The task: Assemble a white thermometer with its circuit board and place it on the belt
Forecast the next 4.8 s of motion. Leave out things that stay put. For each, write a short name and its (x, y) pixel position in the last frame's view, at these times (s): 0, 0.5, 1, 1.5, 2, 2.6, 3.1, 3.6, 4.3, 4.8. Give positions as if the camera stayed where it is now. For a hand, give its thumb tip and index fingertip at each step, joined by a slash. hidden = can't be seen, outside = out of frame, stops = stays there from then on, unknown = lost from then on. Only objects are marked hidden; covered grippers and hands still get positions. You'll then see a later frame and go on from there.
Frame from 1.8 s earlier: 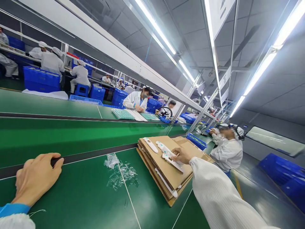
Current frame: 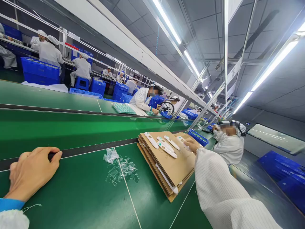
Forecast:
white thermometer front shell: (167, 149) (167, 149) (167, 149) (167, 149) (168, 151) (141, 145) (85, 173) (94, 168) (93, 170) (92, 173)
white thermometer front shell: (183, 142) (177, 142) (171, 141) (163, 140) (163, 140) (163, 140) (163, 140) (163, 140) (163, 140) hidden

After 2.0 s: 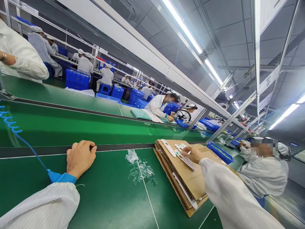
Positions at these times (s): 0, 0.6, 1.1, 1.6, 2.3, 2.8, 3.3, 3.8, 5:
white thermometer front shell: (185, 160) (161, 149) (117, 167) (122, 164) (121, 166) (122, 167) (107, 177) (106, 179) (105, 181)
teal thermometer body with circuit board: hidden outside outside outside outside outside (43, 127) (87, 151) (83, 166)
left hand: (94, 145)/(94, 147) (95, 147)/(94, 148) (112, 145)/(116, 143) (126, 151)/(125, 150) (123, 155)/(127, 151) (113, 152)/(116, 149) (45, 132)/(38, 128) (82, 156)/(82, 156) (94, 168)/(92, 165)
right hand: (181, 153)/(182, 153) (160, 150)/(158, 149) (119, 159)/(112, 158) (125, 155)/(115, 163) (121, 157)/(115, 165) (119, 159)/(113, 163) (104, 180)/(104, 169) (110, 172)/(110, 166) (100, 185)/(105, 173)

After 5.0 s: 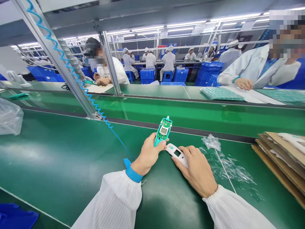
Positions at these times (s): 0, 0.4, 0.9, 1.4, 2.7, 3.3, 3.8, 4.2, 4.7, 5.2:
white thermometer front shell: (177, 155) (196, 152) (191, 149) (188, 150) (181, 154) (182, 154) (188, 146) (194, 140) (205, 113) (204, 110)
teal thermometer body with circuit board: (163, 132) (170, 135) (192, 143) (192, 145) (181, 150) (187, 153) (193, 146) (197, 140) (204, 114) (204, 111)
left hand: (168, 140)/(166, 137) (168, 136)/(170, 138) (181, 151)/(181, 140) (184, 157)/(184, 144) (184, 161)/(177, 162) (176, 140)/(181, 165) (183, 146)/(182, 146) (168, 139)/(166, 137) (161, 139)/(164, 140) (160, 140)/(164, 142)
right hand: (174, 156)/(177, 148) (196, 140)/(184, 144) (189, 145)/(177, 142) (193, 144)/(182, 143) (191, 146)/(181, 144) (192, 144)/(182, 145) (186, 149)/(180, 139) (190, 143)/(183, 145) (209, 110)/(206, 113) (207, 110)/(209, 111)

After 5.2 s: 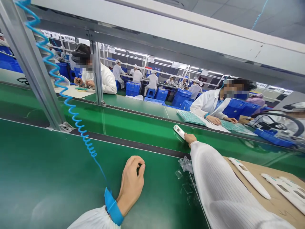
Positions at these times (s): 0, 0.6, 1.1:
white thermometer front shell: (180, 132) (193, 135) (193, 135)
teal thermometer body with circuit board: (180, 133) (192, 136) (192, 136)
left hand: (141, 164)/(144, 167) (142, 166)/(145, 168) (150, 171)/(150, 176)
right hand: (182, 132)/(184, 134) (177, 163)/(177, 157) (176, 169)/(173, 164)

